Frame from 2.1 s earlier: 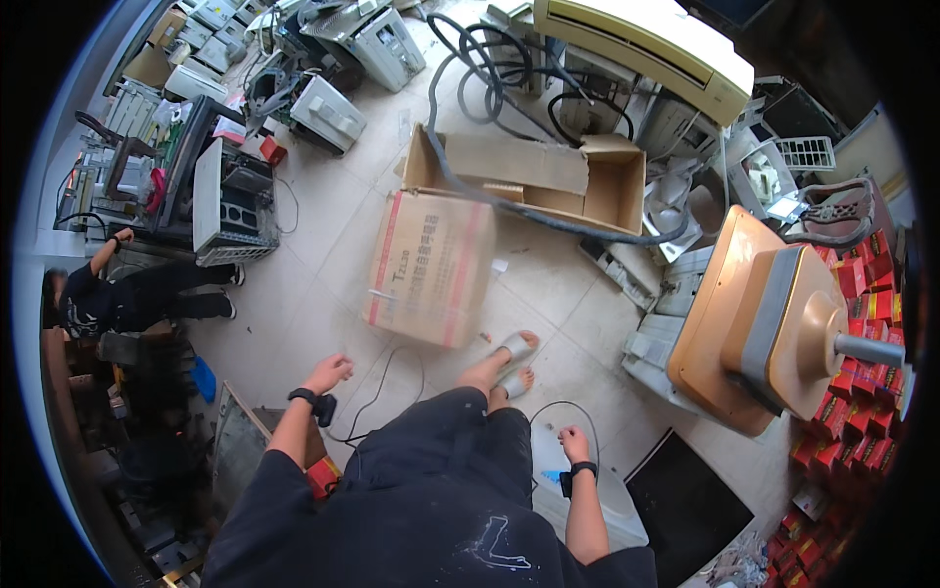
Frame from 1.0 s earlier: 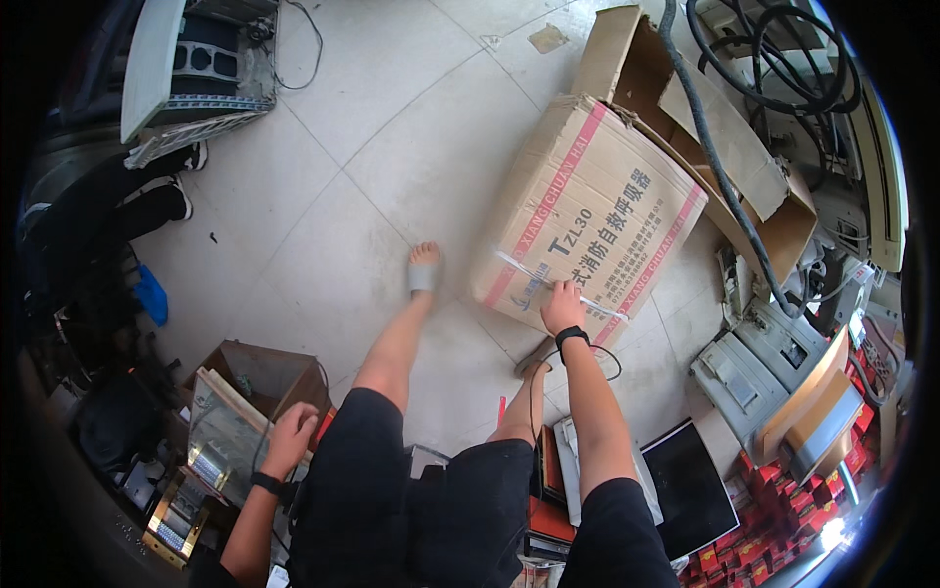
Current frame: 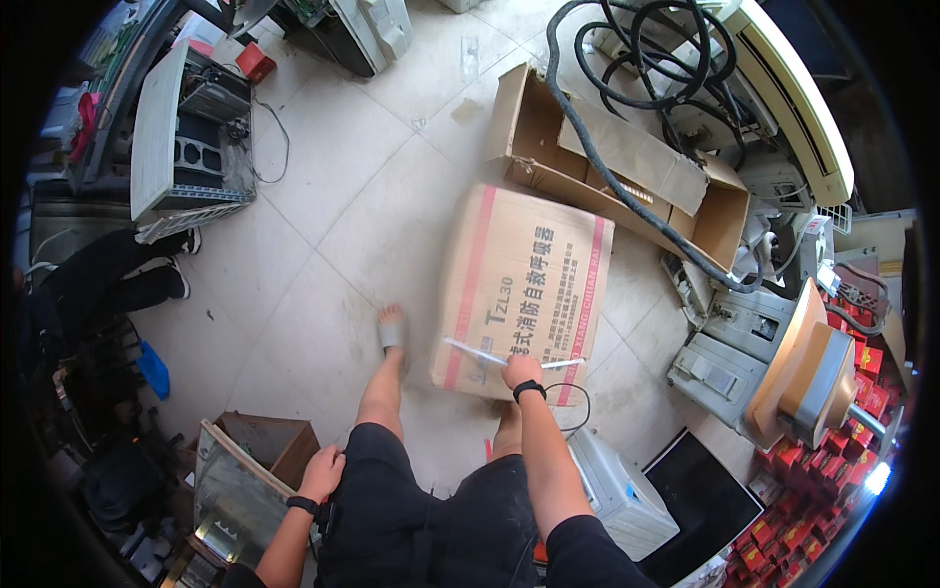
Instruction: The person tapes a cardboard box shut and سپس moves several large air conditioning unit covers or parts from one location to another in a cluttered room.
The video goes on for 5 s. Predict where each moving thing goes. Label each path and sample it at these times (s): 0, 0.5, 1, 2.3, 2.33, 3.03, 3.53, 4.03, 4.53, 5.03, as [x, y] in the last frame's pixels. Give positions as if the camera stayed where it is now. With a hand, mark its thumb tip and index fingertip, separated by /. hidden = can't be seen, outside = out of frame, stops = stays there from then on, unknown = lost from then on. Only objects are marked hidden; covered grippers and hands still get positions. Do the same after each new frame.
strapped cardboard box with red stripes: [524, 294] [511, 324] [507, 328] [579, 404] [581, 412] [648, 480] [659, 512] [671, 537] outside outside
left hand: [342, 459]/[339, 455] [430, 452]/[428, 439] [373, 473]/[371, 463] [526, 490]/[515, 482] [525, 495]/[514, 487] [527, 524]/[527, 519] [546, 544]/[542, 535] [568, 563]/[566, 556] outside outside/[605, 586]
right hand: [507, 366]/[511, 367] [499, 395]/[505, 393] [525, 395]/[534, 390] [524, 479]/[528, 477] [522, 484]/[526, 483] [525, 524]/[522, 522] [533, 542]/[530, 538] [549, 560]/[549, 559] outside [586, 587]/[583, 584]

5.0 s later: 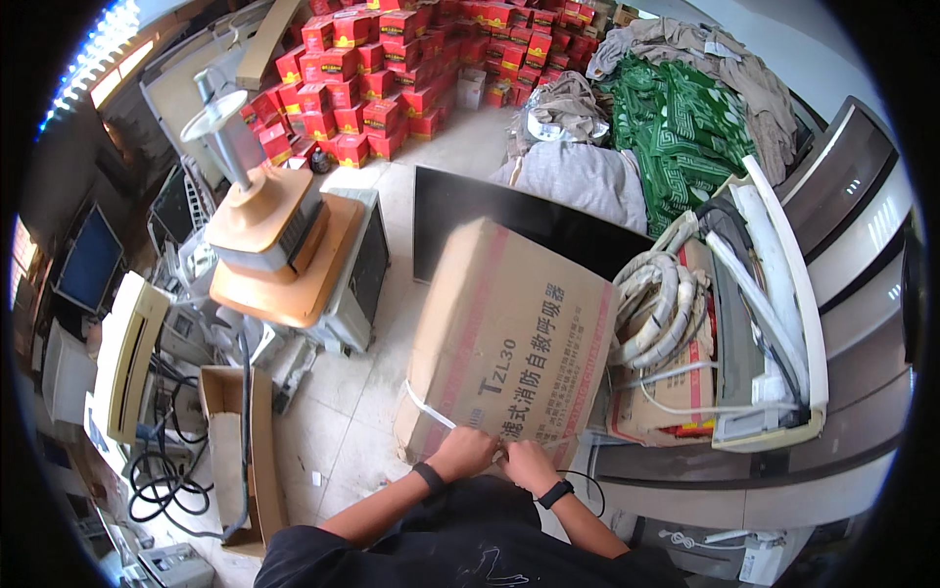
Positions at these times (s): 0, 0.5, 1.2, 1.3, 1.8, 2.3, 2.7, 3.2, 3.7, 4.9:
strapped cardboard box with red stripes: [507, 345] [523, 316] [520, 320] [523, 319] [543, 302] [532, 316] [537, 312] [534, 298] stops
left hand: [491, 448]/[485, 448] [483, 377]/[479, 377] [467, 356]/[469, 356] [474, 354]/[478, 353] [504, 344]/[506, 343] [494, 344]/[495, 342] [498, 342]/[497, 342] [482, 419]/[483, 409] [314, 542]/[312, 540] [268, 521]/[273, 524]
right hand: [503, 456]/[507, 452] [494, 388]/[501, 389] [542, 382]/[552, 395] [549, 378]/[561, 391] [576, 363]/[588, 374] [564, 366]/[572, 377] [566, 365]/[575, 374] [579, 424]/[579, 420] [440, 461]/[442, 460] [300, 372]/[304, 375]

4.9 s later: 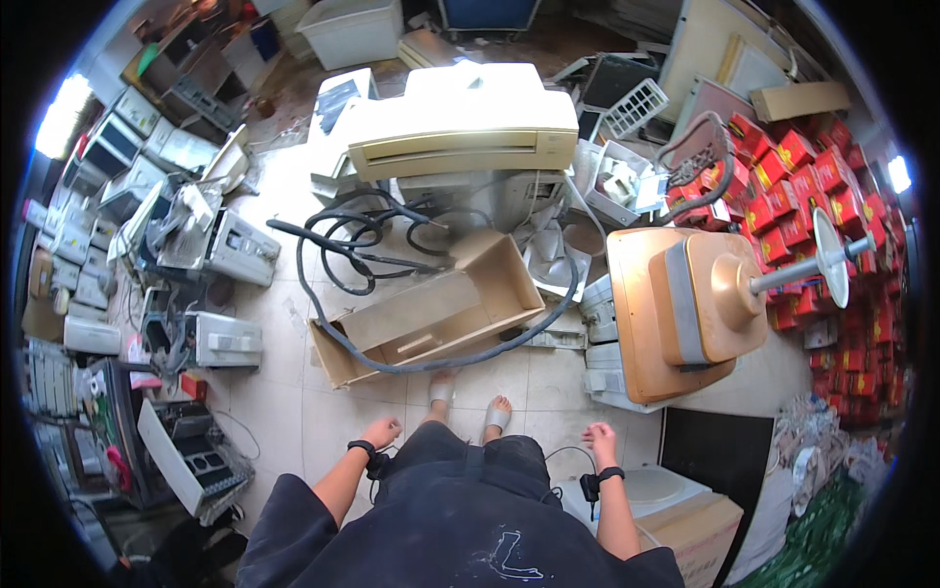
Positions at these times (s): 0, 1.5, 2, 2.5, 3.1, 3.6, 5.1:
orange fan housing with metal pole: [690, 306] [682, 308] [689, 299] [670, 314] [681, 330] [673, 324] [693, 492]
left hand: [400, 429]/[398, 430] [484, 386]/[481, 388] [557, 343]/[553, 350] [580, 328]/[595, 332] [584, 351]/[597, 354] [591, 352]/[606, 359] [628, 414]/[632, 434]
right hand: [588, 426]/[585, 428] [779, 269]/[791, 272] [783, 276]/[790, 275] [752, 290]/[759, 289] [760, 297]/[767, 294] [774, 319]/[780, 313] [787, 485]/[788, 491]

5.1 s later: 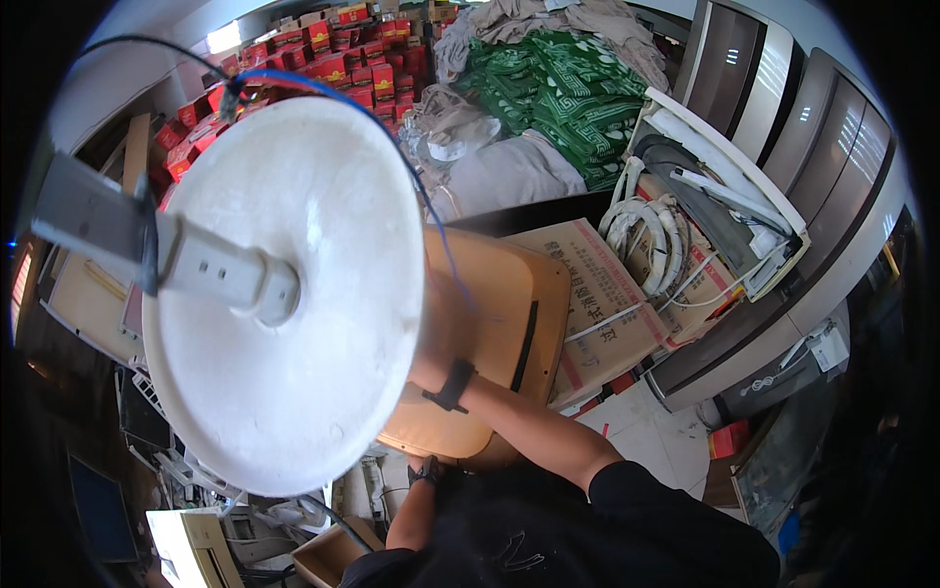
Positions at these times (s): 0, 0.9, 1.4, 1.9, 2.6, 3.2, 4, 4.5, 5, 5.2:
orange fan housing with metal pole: [463, 345] [477, 297] [532, 288] [551, 268] [549, 264] [559, 264] stops
left hand: [403, 441]/[424, 425] [383, 368]/[411, 362] [451, 337]/[475, 340] [491, 324]/[510, 329] [524, 352]/[507, 363] [531, 352]/[514, 359] [308, 490]/[310, 498] [408, 377]/[417, 358] [473, 404]/[494, 390] [437, 440]/[473, 437]
right hand: [361, 329]/[371, 319] [504, 203]/[520, 190] [581, 185]/[591, 183] [619, 161]/[622, 158] [609, 156]/[613, 156] [616, 162]/[620, 166] [552, 383]/[547, 407] [459, 377]/[452, 378] [473, 440]/[461, 410] [463, 462]/[454, 437]

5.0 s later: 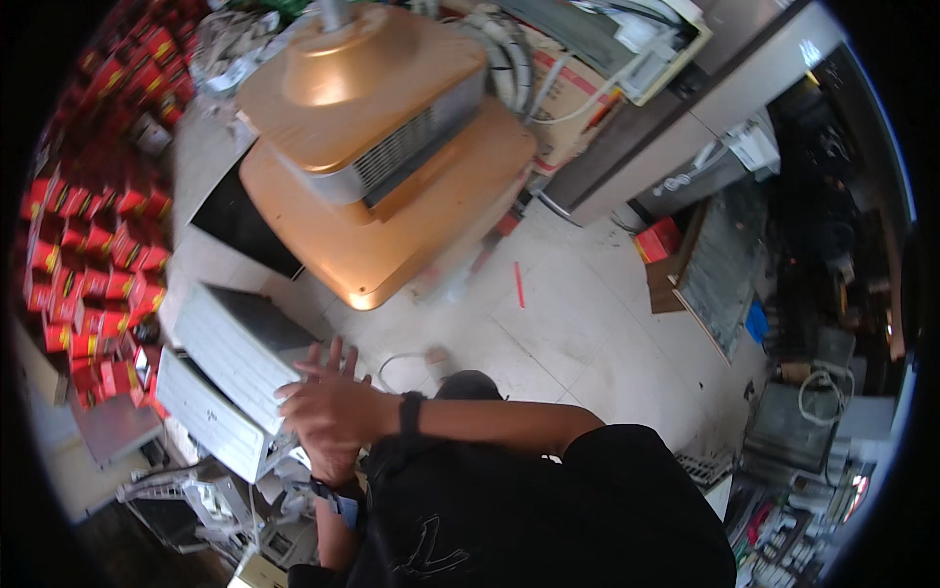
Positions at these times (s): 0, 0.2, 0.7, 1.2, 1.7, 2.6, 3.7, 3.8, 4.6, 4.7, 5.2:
white ribbed outdoor air conditioner unit: [242, 348] [242, 348] [242, 348] [242, 348] [242, 348] [250, 351] [260, 330] [262, 334] [262, 340] [266, 341] [279, 336]
left hand: [301, 389]/[318, 356] [301, 432]/[329, 413] [309, 541]/[317, 536] [287, 570]/[286, 562] [345, 475]/[351, 474] [285, 429]/[292, 427] [287, 391]/[288, 398] [283, 389]/[284, 397] [281, 393]/[287, 402] [283, 396]/[288, 404] [302, 405]/[301, 409]
right hand: [314, 438]/[282, 417] [342, 434]/[317, 415] [401, 462]/[406, 456] [380, 460]/[383, 452] [304, 374]/[313, 377] [289, 351]/[303, 350] [296, 312]/[307, 303] [296, 313]/[306, 305] [308, 325]/[318, 327] [314, 331]/[324, 333] [339, 339]/[349, 343]

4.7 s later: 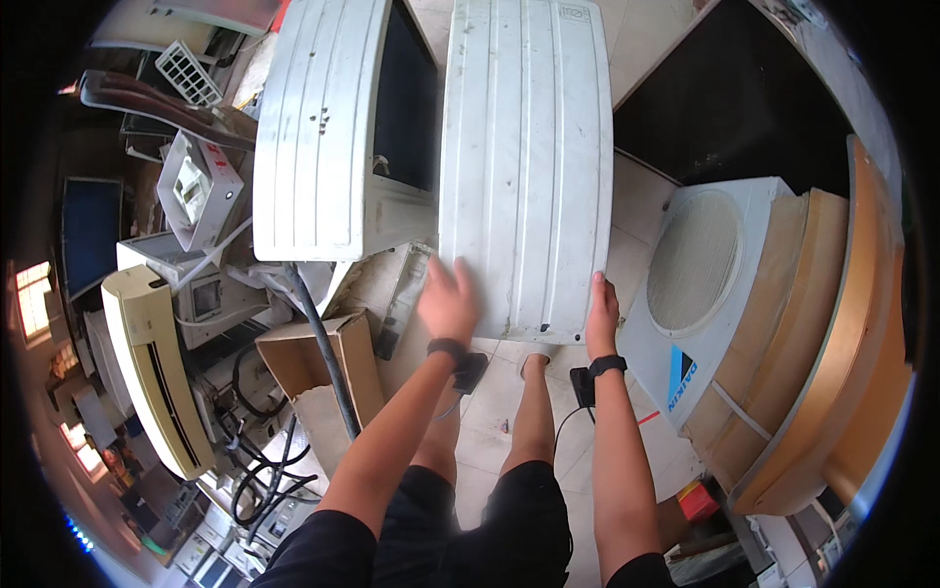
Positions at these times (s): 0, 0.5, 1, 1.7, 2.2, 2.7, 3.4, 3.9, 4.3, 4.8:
white ribbed outdoor air conditioner unit: [526, 165] [548, 191] [519, 211] [519, 227] [533, 220] [534, 211] [529, 210] [538, 228] [538, 234] [519, 239]
left hand: [460, 261]/[443, 267] [459, 298]/[446, 288] [466, 354]/[452, 343] [467, 375]/[449, 362] [467, 363]/[448, 351] [469, 359]/[452, 348] [485, 363]/[462, 347] [492, 356]/[468, 343] [492, 364]/[466, 349] [500, 386]/[474, 374]
right hand: [600, 275]/[591, 278] [600, 321]/[591, 326] [603, 344]/[599, 338] [597, 367]/[598, 354] [594, 372]/[594, 359] [598, 370]/[597, 358] [547, 59]/[559, 40] [514, 26]/[545, 31] [505, 24]/[534, 24] [431, 56]/[456, 47]

